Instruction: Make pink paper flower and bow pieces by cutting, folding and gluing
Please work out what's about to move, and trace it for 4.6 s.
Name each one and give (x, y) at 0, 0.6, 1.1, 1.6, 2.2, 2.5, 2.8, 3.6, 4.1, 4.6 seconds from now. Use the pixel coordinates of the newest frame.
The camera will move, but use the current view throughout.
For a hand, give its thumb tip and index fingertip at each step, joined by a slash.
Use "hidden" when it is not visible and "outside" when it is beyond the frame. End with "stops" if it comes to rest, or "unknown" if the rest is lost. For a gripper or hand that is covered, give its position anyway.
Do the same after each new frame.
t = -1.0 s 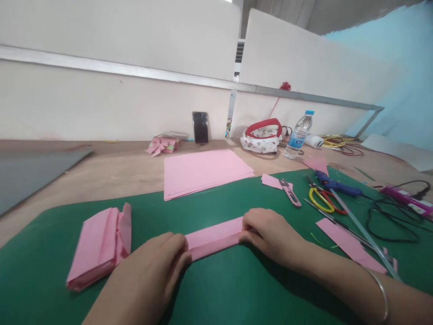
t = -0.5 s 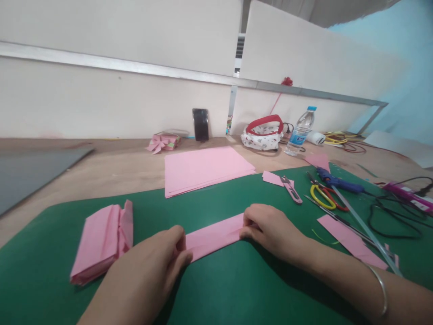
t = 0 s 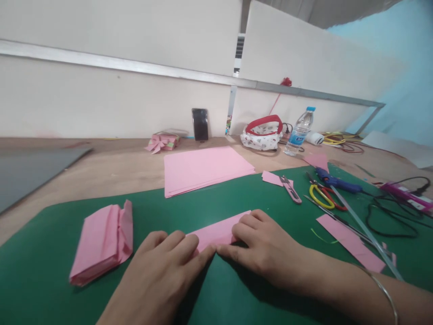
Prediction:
long folded pink paper strip: (212, 236) (214, 237) (205, 241) (206, 239) (206, 240) (206, 240) (208, 236) stops
right hand: (231, 254)/(219, 251) (273, 227)/(268, 234) (254, 245)/(242, 243) (247, 239)/(246, 248) (244, 238)/(239, 241) (243, 239)/(237, 240) (243, 237)/(237, 238) (240, 228)/(241, 231) (240, 227)/(242, 228) (231, 249)/(226, 246)

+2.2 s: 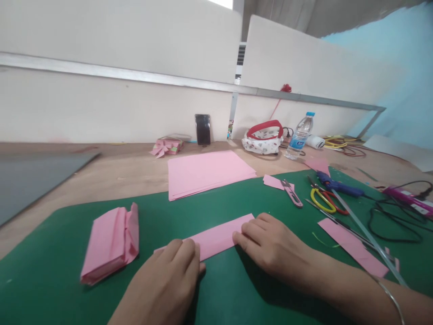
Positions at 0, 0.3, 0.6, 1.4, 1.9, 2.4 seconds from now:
left hand: (187, 266)/(197, 269) (176, 270)/(197, 263) (176, 267)/(196, 269) (194, 245)/(185, 262) (191, 243)/(181, 261) (196, 263)/(207, 260)
right hand: (245, 240)/(240, 244) (244, 242)/(239, 243) (244, 240)/(238, 241) (241, 231)/(242, 234) (241, 230)/(243, 231) (232, 252)/(227, 249)

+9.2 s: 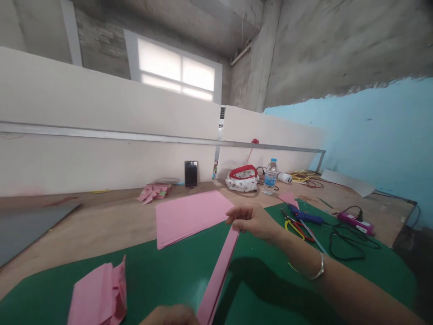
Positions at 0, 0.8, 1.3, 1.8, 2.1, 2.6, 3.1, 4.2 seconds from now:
long folded pink paper strip: (220, 273) (170, 258) (134, 248) (144, 245) (145, 249) (145, 254) (147, 256) (145, 252)
pink-handled thread snips: hidden (250, 219) (191, 282) (191, 286) (193, 282) (192, 285) stops
right hand: (231, 225)/(224, 217) (255, 227)/(254, 227) (194, 285)/(195, 310) (192, 289)/(188, 318) (195, 286)/(197, 308) (189, 284)/(186, 309) (190, 288)/(189, 309) (190, 293)/(193, 313)

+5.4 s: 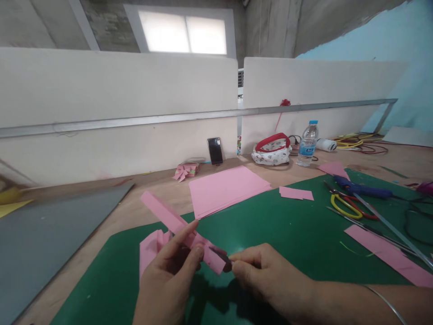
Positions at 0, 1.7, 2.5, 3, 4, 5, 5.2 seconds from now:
long folded pink paper strip: (183, 230) hidden (202, 242) (204, 244) (197, 243) (201, 245) (204, 246)
right hand: (232, 269)/(248, 285) (227, 268)/(229, 289) (225, 267)/(233, 295) (228, 271)/(247, 296) (230, 272)/(237, 295) (230, 270)/(238, 294) (229, 268)/(232, 294)

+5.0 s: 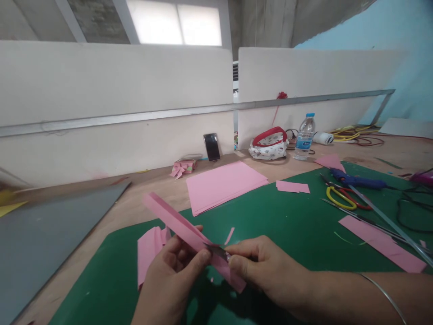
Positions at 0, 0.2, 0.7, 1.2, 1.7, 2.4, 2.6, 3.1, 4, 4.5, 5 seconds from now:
long folded pink paper strip: (197, 240) (199, 241) (201, 242) (197, 242) (201, 244) (202, 248) (206, 250) (211, 254) (212, 258) (216, 259) (218, 263)
left hand: (214, 244)/(204, 230) (216, 244)/(204, 228) (214, 245)/(208, 234) (205, 240)/(203, 250) (209, 242)/(211, 240) (211, 246)/(212, 246) (212, 248)/(214, 246) (216, 252)/(218, 249) (208, 243)/(206, 246) (211, 245)/(209, 248) (212, 249)/(213, 250)
right hand: (225, 263)/(233, 286) (224, 261)/(227, 286) (226, 262)/(238, 287) (222, 261)/(224, 288) (221, 262)/(222, 285) (226, 261)/(224, 282) (224, 260)/(220, 282) (225, 260)/(221, 284) (231, 265)/(218, 284) (228, 262)/(218, 284) (229, 261)/(215, 278)

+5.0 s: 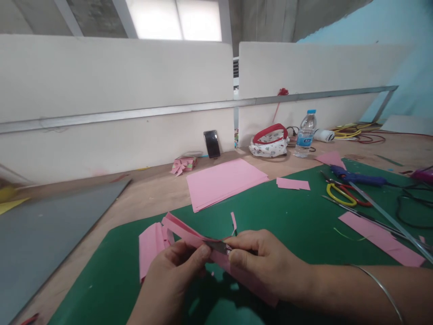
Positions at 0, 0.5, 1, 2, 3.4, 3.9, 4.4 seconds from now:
long folded pink paper strip: (219, 257) (223, 263) (227, 266) (230, 267) (236, 279) stops
left hand: (213, 244)/(213, 245) (216, 248)/(216, 253) (218, 251)/(217, 254) (211, 238)/(208, 246) (223, 252)/(220, 264) (226, 254)/(222, 264) (226, 253)/(224, 249)
right hand: (229, 256)/(216, 271) (230, 257)/(219, 275) (230, 257)/(210, 268) (229, 258)/(210, 266) (229, 261)/(207, 262) (229, 259)/(207, 263) (227, 254)/(211, 267)

